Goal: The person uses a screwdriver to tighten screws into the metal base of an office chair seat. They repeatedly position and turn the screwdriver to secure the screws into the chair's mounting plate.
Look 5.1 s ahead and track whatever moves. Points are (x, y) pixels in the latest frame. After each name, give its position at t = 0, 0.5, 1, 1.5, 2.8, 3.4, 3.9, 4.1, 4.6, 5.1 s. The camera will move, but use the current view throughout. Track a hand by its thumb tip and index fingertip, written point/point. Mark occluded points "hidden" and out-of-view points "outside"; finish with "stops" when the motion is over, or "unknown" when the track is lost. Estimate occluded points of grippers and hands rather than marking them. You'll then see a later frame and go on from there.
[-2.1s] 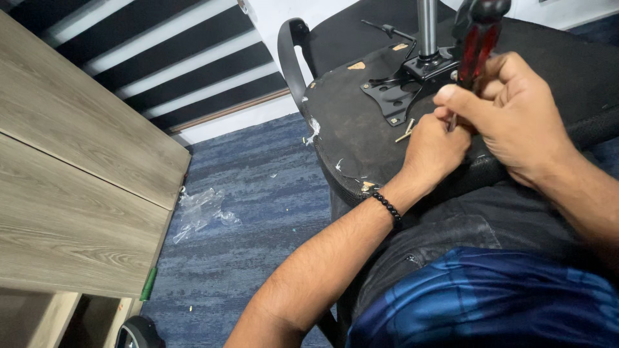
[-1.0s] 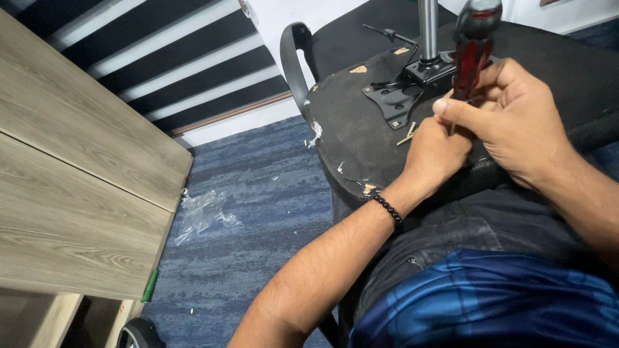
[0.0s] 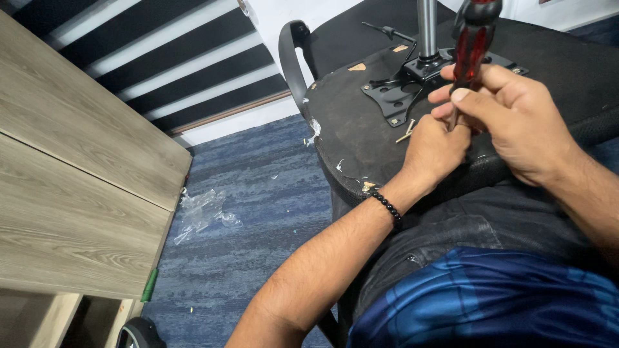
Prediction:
red and black screwdriver: (468, 60) (466, 60) (465, 65) (480, 65) (472, 68) (476, 65) (475, 65) (464, 69) (468, 69) (469, 72)
left hand: (469, 117)/(469, 137) (470, 121)/(470, 136) (470, 125)/(468, 128) (472, 121)/(471, 127) (471, 125)/(474, 126) (468, 126)/(473, 129) (471, 124)/(476, 128) (472, 125)/(470, 133) (473, 123)/(471, 125) (472, 125)/(469, 97)
right hand: (462, 95)/(449, 80) (455, 100)/(447, 83) (443, 104)/(452, 83) (449, 99)/(460, 77) (446, 104)/(458, 75) (464, 104)/(449, 90) (465, 99)/(451, 78) (447, 104)/(452, 81) (448, 108)/(457, 83) (445, 110)/(456, 89)

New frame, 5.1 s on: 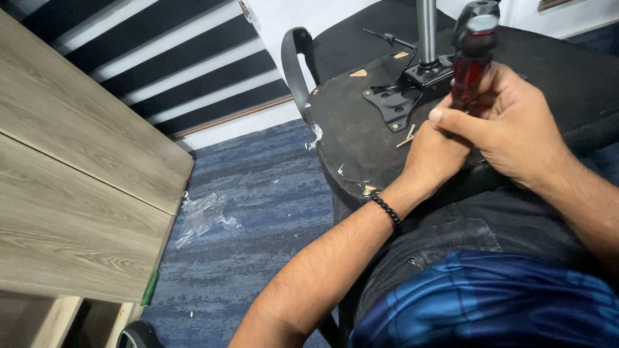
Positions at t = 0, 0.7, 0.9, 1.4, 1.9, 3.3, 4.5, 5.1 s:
red and black screwdriver: (468, 77) (466, 73) (460, 77) (469, 81) (465, 80) (456, 83) (486, 82) (473, 81)
left hand: (471, 129)/(468, 102) (468, 127)/(467, 138) (471, 129)/(468, 132) (471, 130)/(470, 129) (471, 129)/(468, 127) (469, 126)/(467, 112) (475, 131)/(472, 136) (473, 132)/(470, 140)
right hand: (444, 115)/(455, 94) (450, 110)/(444, 95) (441, 112)/(446, 99) (442, 112)/(452, 93) (440, 110)/(452, 93) (442, 114)/(452, 98) (447, 113)/(448, 108) (444, 112)/(453, 101)

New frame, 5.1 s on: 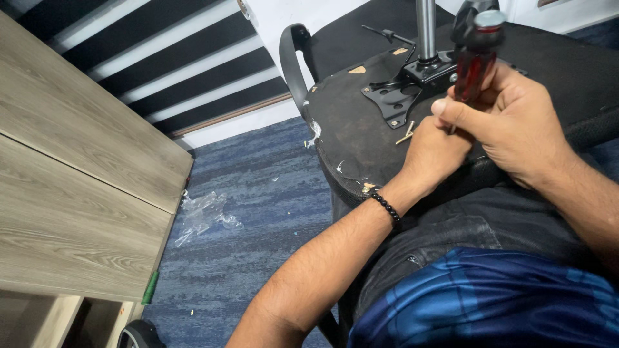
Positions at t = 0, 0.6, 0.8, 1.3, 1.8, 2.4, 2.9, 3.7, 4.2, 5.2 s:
red and black screwdriver: (471, 75) (489, 76) (491, 76) (517, 83) (475, 72) (458, 76) (452, 73) (456, 75) (457, 74) (504, 79)
right hand: (443, 107)/(451, 96) (450, 101)/(455, 96) (449, 101)/(453, 98) (456, 95)/(458, 107) (455, 98)/(440, 85) (442, 110)/(443, 97) (447, 108)/(437, 92) (445, 107)/(447, 95) (447, 106)/(446, 95) (456, 100)/(447, 100)

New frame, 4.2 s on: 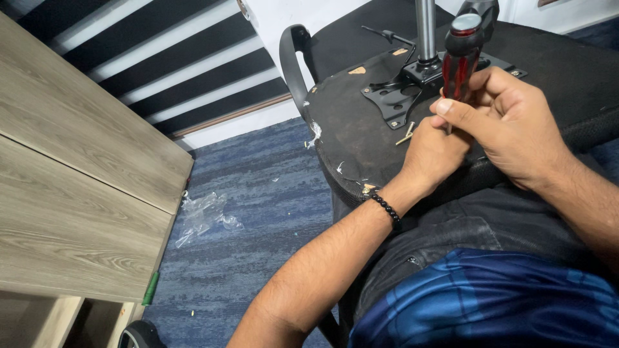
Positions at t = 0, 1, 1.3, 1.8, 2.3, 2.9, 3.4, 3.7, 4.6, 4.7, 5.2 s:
red and black screwdriver: (458, 75) (505, 80) (506, 71) (461, 72) (459, 69) (466, 72) (472, 70) (471, 71) (478, 69) (479, 70) (485, 70)
right hand: (447, 107)/(447, 96) (457, 101)/(447, 101) (465, 76)/(450, 109) (451, 96)/(453, 87) (457, 94)/(442, 83) (451, 96)/(455, 84) (455, 92)/(447, 85) (452, 93)/(444, 87) (460, 89)/(445, 92) stops

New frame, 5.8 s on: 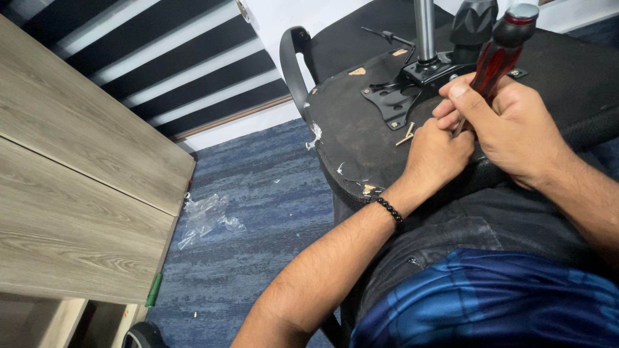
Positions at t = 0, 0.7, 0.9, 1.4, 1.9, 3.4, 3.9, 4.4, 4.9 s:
red and black screwdriver: (490, 70) (493, 68) (493, 68) (493, 68) (495, 69) (501, 73) (503, 72) (506, 72) (495, 74)
left hand: (468, 130)/(465, 137) (475, 126)/(469, 133) (474, 128)/(470, 135) (474, 127)/(471, 132) (471, 128)/(470, 133) (471, 132)/(466, 135) (479, 131)/(472, 123) (479, 130)/(474, 121) (476, 133)/(469, 137)
right hand: (459, 89)/(446, 96) (478, 73)/(443, 97) (476, 74)/(444, 96) (477, 76)/(444, 96) (472, 78)/(445, 97) (469, 86)/(449, 100) (470, 86)/(451, 99) (477, 78)/(449, 99) (467, 83)/(469, 70)

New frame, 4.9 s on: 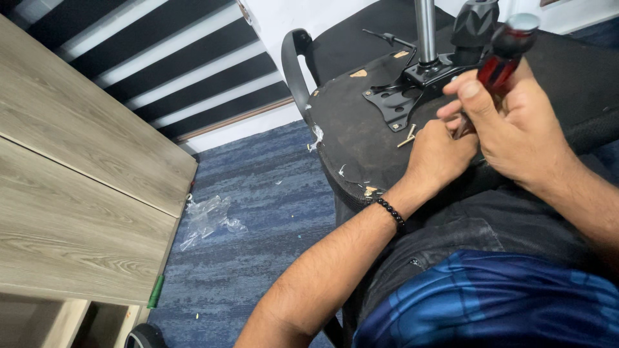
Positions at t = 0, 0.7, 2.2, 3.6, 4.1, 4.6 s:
red and black screwdriver: (494, 75) (454, 71) (449, 84) (453, 81) (456, 81) (456, 85)
left hand: (477, 134)/(470, 138) (476, 118)/(466, 133) (504, 173)/(445, 129) (551, 329)/(500, 288) (549, 327)/(515, 288) (524, 312)/(510, 298)
right hand: (467, 85)/(469, 71) (458, 89)/(451, 84) (427, 110)/(455, 79) (434, 97)/(452, 73) stops

